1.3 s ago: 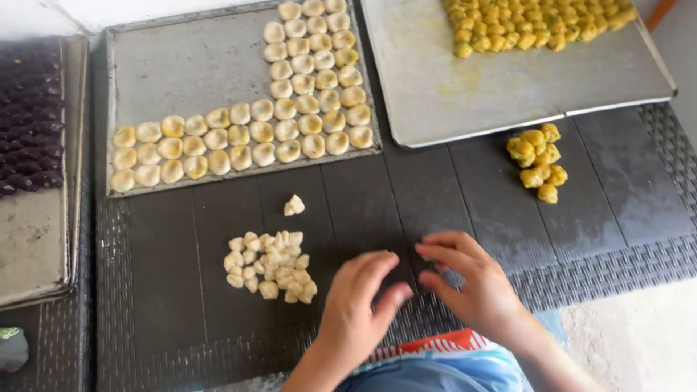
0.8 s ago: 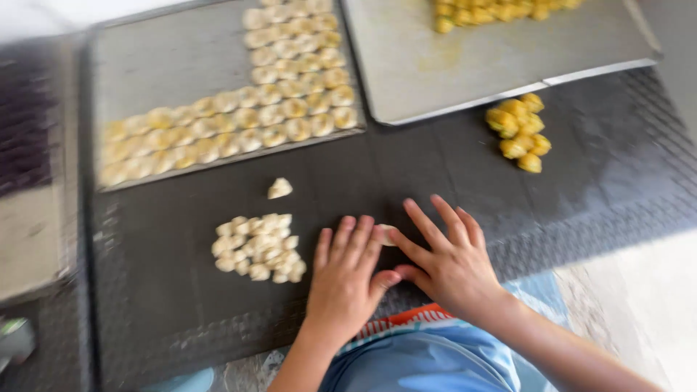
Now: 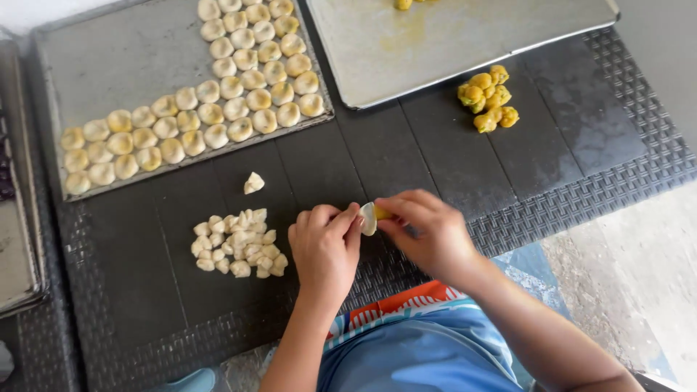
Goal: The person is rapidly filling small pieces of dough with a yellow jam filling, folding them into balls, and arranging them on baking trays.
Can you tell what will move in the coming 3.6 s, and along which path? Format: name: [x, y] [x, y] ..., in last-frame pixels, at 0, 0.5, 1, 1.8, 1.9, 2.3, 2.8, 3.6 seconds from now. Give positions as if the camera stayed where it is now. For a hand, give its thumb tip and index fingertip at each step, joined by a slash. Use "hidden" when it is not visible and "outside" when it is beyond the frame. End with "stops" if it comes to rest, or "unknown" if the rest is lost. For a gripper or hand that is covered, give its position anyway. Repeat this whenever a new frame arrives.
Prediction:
white dough piece: [368, 219] [360, 228] [374, 226] [368, 232] [367, 233] [372, 238] [372, 233] [408, 234]
yellow jam filling ball: [382, 212] [376, 219] [369, 226] hidden hidden hidden hidden hidden
left hand: [361, 221]/[357, 211] [363, 235]/[356, 212] [366, 239]/[356, 214] [369, 230]/[359, 223] [371, 229]/[358, 219] [354, 244]/[342, 207] [344, 237]/[345, 209] [421, 252]/[401, 226]
right hand: [380, 219]/[379, 205] [364, 229]/[361, 214] [374, 228]/[372, 216] [371, 229]/[363, 216] [374, 229]/[367, 219] [363, 232]/[358, 203] [364, 239]/[359, 203] [442, 229]/[415, 205]

